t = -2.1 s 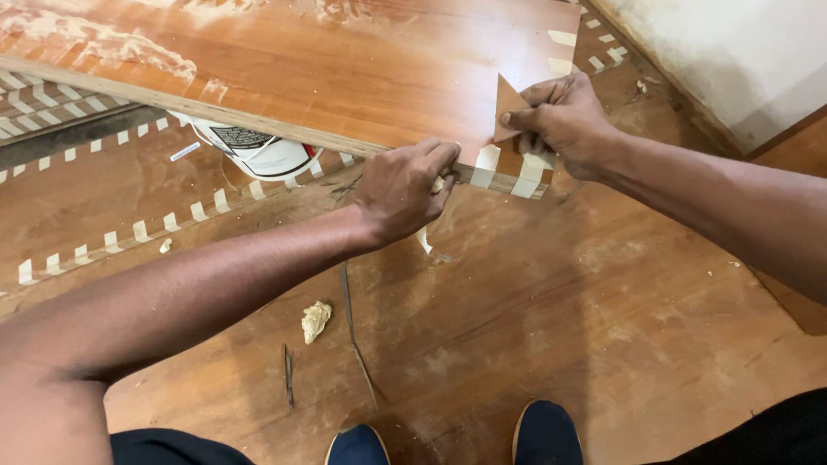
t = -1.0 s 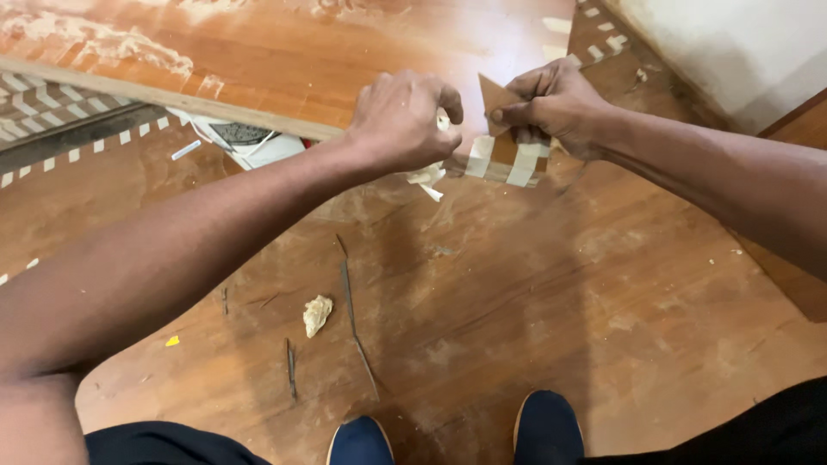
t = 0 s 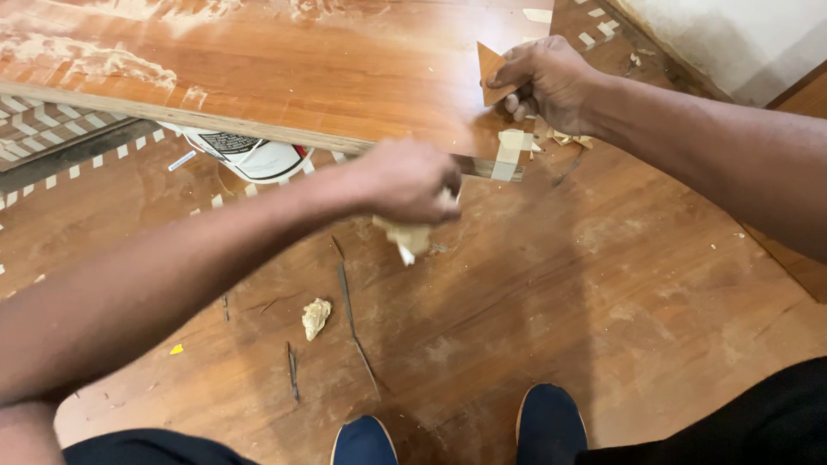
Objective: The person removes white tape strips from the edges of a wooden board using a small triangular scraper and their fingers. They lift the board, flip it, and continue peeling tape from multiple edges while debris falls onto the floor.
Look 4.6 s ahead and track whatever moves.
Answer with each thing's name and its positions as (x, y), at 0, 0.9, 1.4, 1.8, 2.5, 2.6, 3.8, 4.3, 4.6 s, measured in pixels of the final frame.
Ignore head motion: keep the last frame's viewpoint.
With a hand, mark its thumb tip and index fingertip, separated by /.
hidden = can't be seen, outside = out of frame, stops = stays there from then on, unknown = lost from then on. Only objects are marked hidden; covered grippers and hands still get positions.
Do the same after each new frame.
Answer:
long wooden board: (304, 70) (286, 43) (318, 58) (318, 70) (264, 99) (266, 95) (282, 138) stops
small triangular scraper: (491, 74) (512, 9) outside outside (454, 92) (450, 97) (188, 259) (185, 263) (182, 264)
crumpled wad of white tape: (408, 232) (454, 305) (448, 283) (518, 229) (288, 406) (256, 408) (150, 382) (160, 382) (160, 381)
left hand: (447, 213)/(445, 207) (487, 287)/(493, 274) (495, 256)/(493, 250) (525, 163)/(516, 194) (309, 345)/(317, 327) (281, 343)/(291, 334) (196, 358)/(163, 314) (210, 367)/(153, 311) (210, 364)/(154, 312)
right hand: (495, 78)/(504, 78) outside outside (501, 6)/outside (462, 107)/(483, 103) (454, 117)/(476, 113) (205, 276)/(200, 265) (197, 279)/(187, 268) (197, 276)/(191, 268)

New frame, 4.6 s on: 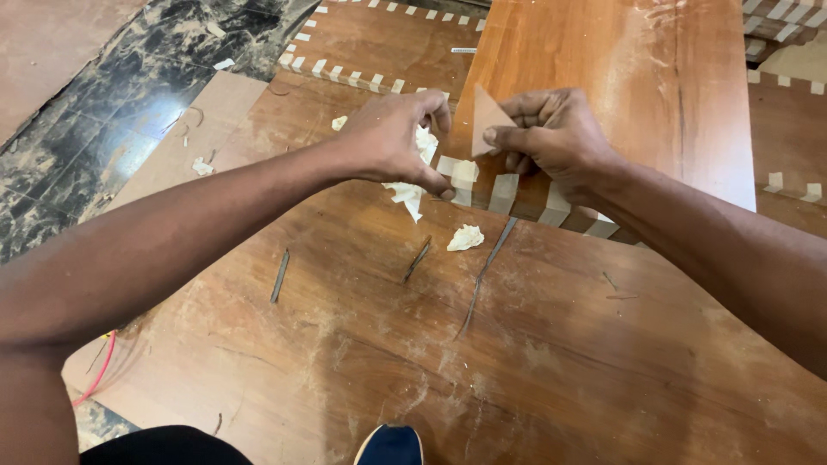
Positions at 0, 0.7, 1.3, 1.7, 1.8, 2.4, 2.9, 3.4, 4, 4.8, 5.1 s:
small triangular scraper: (487, 120) (529, 102) (529, 109) (525, 113) (523, 114) (506, 152) (492, 183) (494, 180) (494, 174) (532, 113) (528, 115)
crumpled wad of white tape: (410, 181) (421, 191) (413, 301) (411, 297) (402, 298) (399, 200) (419, 204) (392, 181) (404, 184) (428, 197) (407, 195)
white tape strip: (463, 181) (467, 183) (465, 215) (452, 224) hidden hidden hidden hidden hidden hidden hidden
white tape strip: (448, 167) (448, 167) (448, 167) (448, 167) (448, 167) (448, 167) (448, 167) (448, 167) (448, 167) (470, 172) (466, 172)
left hand: (445, 198)/(438, 137) (463, 153)/(462, 157) (448, 255)/(443, 245) (444, 283)/(446, 252) (443, 283)/(430, 270) (421, 170)/(406, 180) (461, 138)/(442, 180) (422, 130)/(407, 146) (437, 131)/(419, 146) (465, 146)/(448, 149) (442, 160)/(447, 101)
right hand: (489, 136)/(486, 127) (527, 116)/(529, 113) (528, 118)/(531, 115) (525, 125)/(525, 120) (522, 126)/(523, 120) (513, 164)/(497, 161) (513, 170)/(505, 184) (516, 168)/(503, 180) (517, 166)/(498, 172) (531, 125)/(541, 123) (528, 129)/(536, 125)

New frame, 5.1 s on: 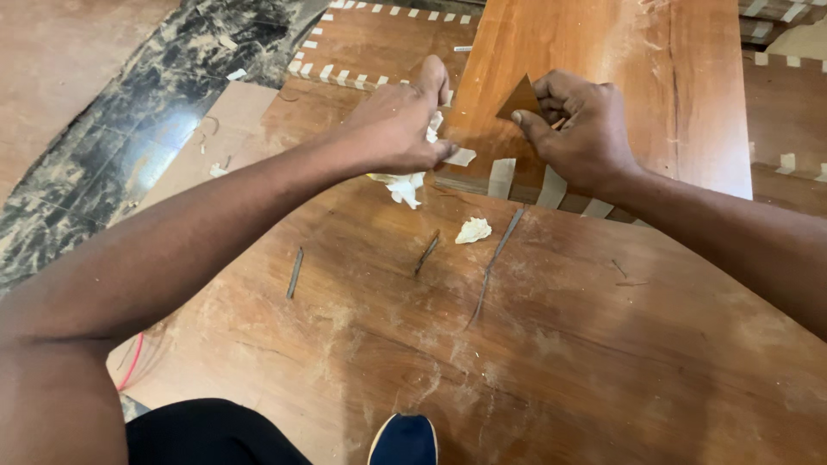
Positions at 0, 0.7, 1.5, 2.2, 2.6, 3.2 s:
small triangular scraper: (519, 99) (515, 104) (515, 103) (511, 98) (519, 116) (511, 115)
crumpled wad of white tape: (406, 182) (442, 203) (407, 185) (417, 215) (415, 269) (439, 299)
white tape strip: (460, 156) hidden hidden (444, 197) (467, 262) (489, 298)
left hand: (438, 147)/(441, 90) (464, 160)/(452, 153) (457, 143)/(426, 166) (437, 190)/(450, 194) (440, 259)/(437, 249) (495, 265)/(475, 270)
right hand: (520, 113)/(528, 109) (519, 118)/(522, 109) (519, 119)/(520, 108) (520, 115)/(520, 109) (531, 129)/(523, 122) (516, 127)/(506, 121)

